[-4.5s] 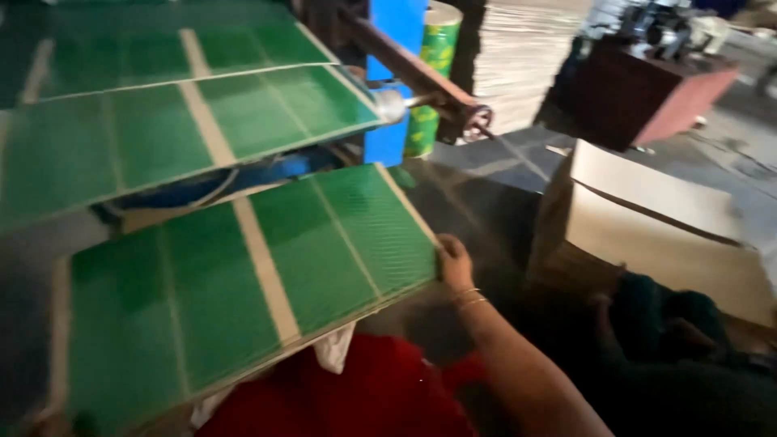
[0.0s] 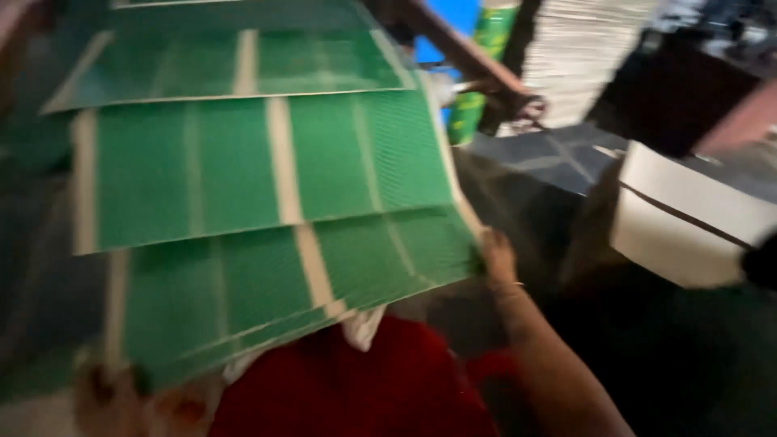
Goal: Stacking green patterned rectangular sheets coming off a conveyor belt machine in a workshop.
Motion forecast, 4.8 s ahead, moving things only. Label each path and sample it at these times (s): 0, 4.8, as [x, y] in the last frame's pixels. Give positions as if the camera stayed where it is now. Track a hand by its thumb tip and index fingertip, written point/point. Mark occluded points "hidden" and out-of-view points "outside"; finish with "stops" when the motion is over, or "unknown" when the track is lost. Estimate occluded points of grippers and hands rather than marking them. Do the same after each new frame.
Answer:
stack of green patterned sheets: [301, 279] [364, 272]
right hand: [487, 232]/[489, 233] [381, 331]/[385, 275]

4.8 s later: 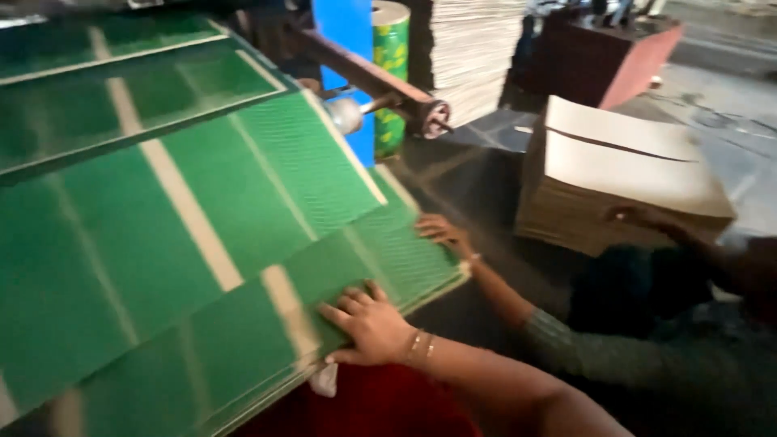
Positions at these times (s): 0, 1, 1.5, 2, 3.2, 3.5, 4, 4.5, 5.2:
stack of green patterned sheets: [282, 318] [668, 235] [668, 235] [668, 235] hidden hidden hidden hidden hidden
stack of green patterned sheets: hidden [234, 315] [229, 291] [261, 332] [266, 351] [252, 298] [273, 313] [252, 302] [280, 322]
right hand: [334, 365]/[326, 306] [335, 408]/[309, 354] [340, 365]/[319, 314] [347, 358]/[329, 309] [337, 369]/[310, 322] [350, 350]/[325, 299] [362, 312]/[360, 287] [420, 245]/[422, 245] [427, 240]/[426, 243]

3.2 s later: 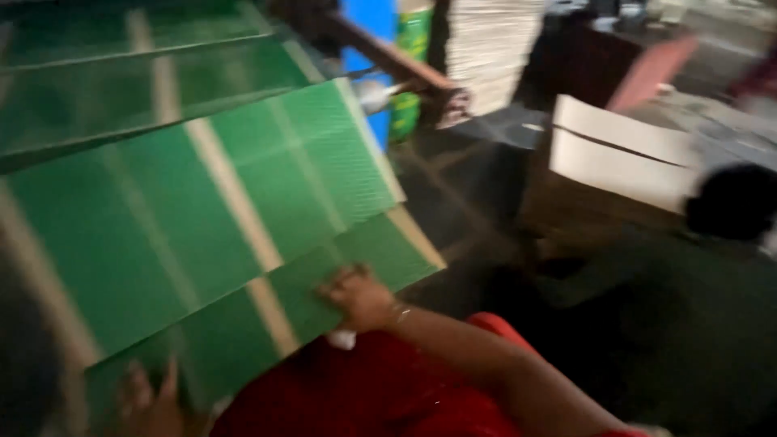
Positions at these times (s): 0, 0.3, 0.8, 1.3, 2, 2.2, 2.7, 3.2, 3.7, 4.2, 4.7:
stack of green patterned sheets: [270, 316] [261, 264] [278, 281] [259, 269] [284, 290] [293, 301] [264, 243] [265, 254] [279, 250] [286, 255] [291, 272]
left hand: [205, 423]/[170, 385] [177, 403]/[116, 364] [179, 404]/[106, 387] [70, 416]/[88, 409] [89, 405]/[82, 408] [71, 412]/[74, 413] [77, 393]/[88, 394] [80, 391]/[75, 401] [101, 379]/[69, 383] [102, 343]/[48, 342] [145, 354]/[80, 347]
right hand: [337, 338]/[315, 292] [350, 323]/[331, 272] [365, 288]/[365, 265] [426, 232]/[427, 233] [433, 228]/[432, 230] [444, 214]/[439, 225] [427, 223]/[425, 221] [426, 228]/[431, 226] [440, 233]/[440, 222] [447, 224]/[449, 223] [456, 256]/[445, 229]

